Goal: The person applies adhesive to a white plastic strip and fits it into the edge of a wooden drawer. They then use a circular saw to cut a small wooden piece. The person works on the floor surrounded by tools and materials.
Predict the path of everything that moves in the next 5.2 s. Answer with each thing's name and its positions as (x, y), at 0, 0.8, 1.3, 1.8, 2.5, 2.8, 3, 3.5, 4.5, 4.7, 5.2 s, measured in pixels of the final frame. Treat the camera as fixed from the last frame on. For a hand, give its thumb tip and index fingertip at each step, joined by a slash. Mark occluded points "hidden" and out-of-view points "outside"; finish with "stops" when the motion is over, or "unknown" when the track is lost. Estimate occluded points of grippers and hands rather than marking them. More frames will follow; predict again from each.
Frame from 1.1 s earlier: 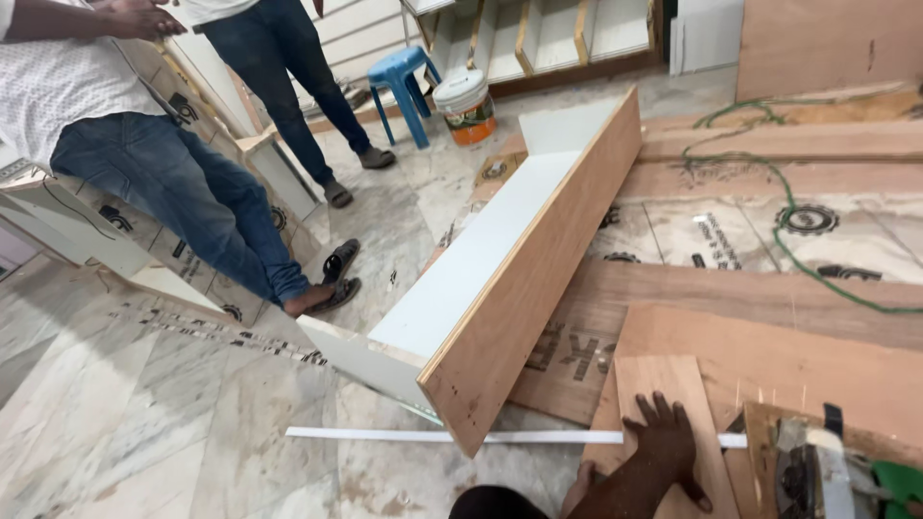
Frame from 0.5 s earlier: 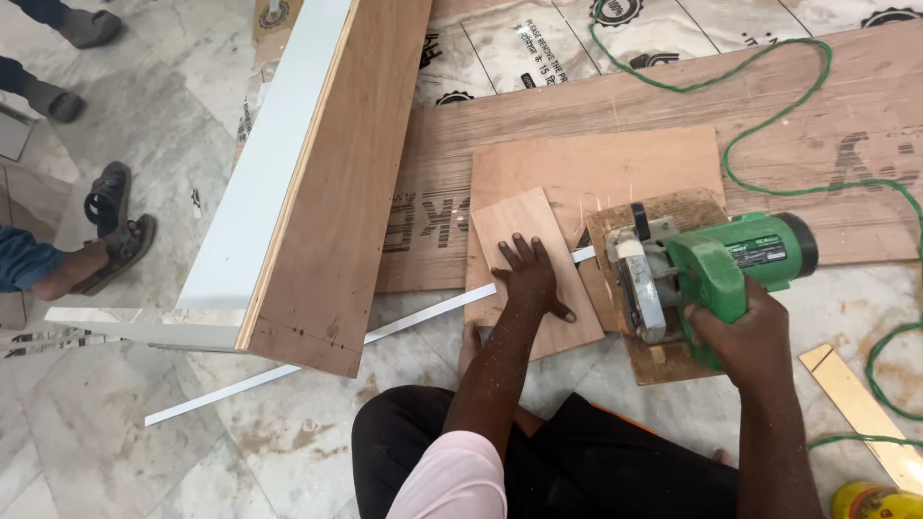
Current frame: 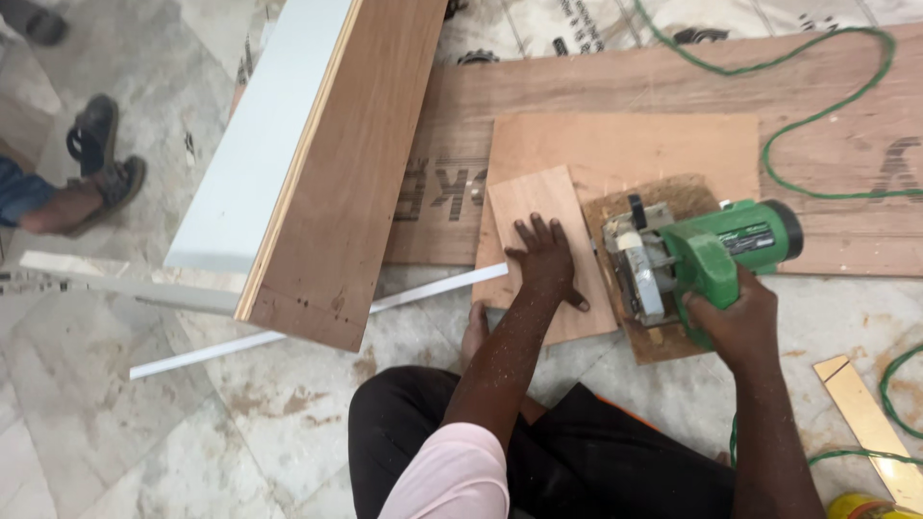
green circular saw: (689, 262) (694, 259) (692, 260) (689, 253) (693, 252) (693, 252) (692, 250) (694, 251) (690, 250) (685, 250) (682, 242)
left hand: (582, 312)/(549, 219) (596, 315)/(561, 220) (592, 318)/(556, 224) (591, 314)/(555, 226) (540, 284)/(500, 250) (541, 282)/(503, 249) (544, 283)/(505, 248) (543, 283)/(502, 247) (592, 304)/(567, 213) (592, 305)/(569, 212) (589, 265)/(576, 211)
right hand: (690, 297)/(703, 267) (705, 293)/(708, 282) (707, 302)/(703, 280) (706, 296)/(701, 273) (714, 302)/(708, 279) (715, 304)/(710, 279) (714, 299)/(709, 272) (715, 304)/(710, 278) (701, 286)/(705, 277) (699, 285)/(704, 266) (703, 271)/(707, 253)

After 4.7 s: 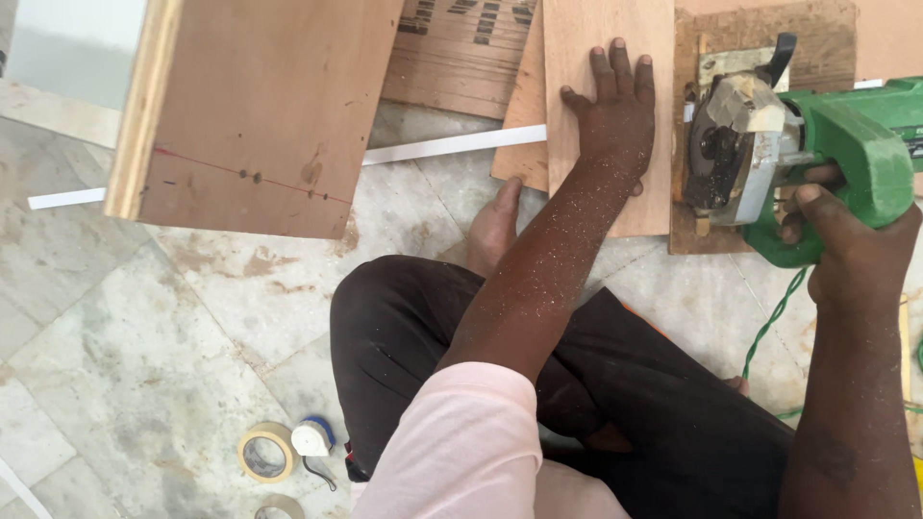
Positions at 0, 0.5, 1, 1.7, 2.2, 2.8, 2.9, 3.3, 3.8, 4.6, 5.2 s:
left hand: (628, 189)/(639, 54) (636, 134)/(645, 53) (643, 120)/(647, 50) (642, 123)/(647, 51) (631, 166)/(645, 50) (636, 139)/(644, 49) (639, 122)/(645, 40) (631, 171)/(643, 49) (629, 178)/(640, 54) stops
right hand: (807, 197)/(823, 172) (817, 177)/(832, 154) (820, 196)/(831, 185) (818, 206)/(824, 198) (816, 198)/(828, 170) (820, 193)/(829, 169) (816, 194)/(827, 165) (811, 199)/(822, 169) (811, 202)/(818, 183) (811, 199)/(824, 181) (813, 192)/(820, 181)

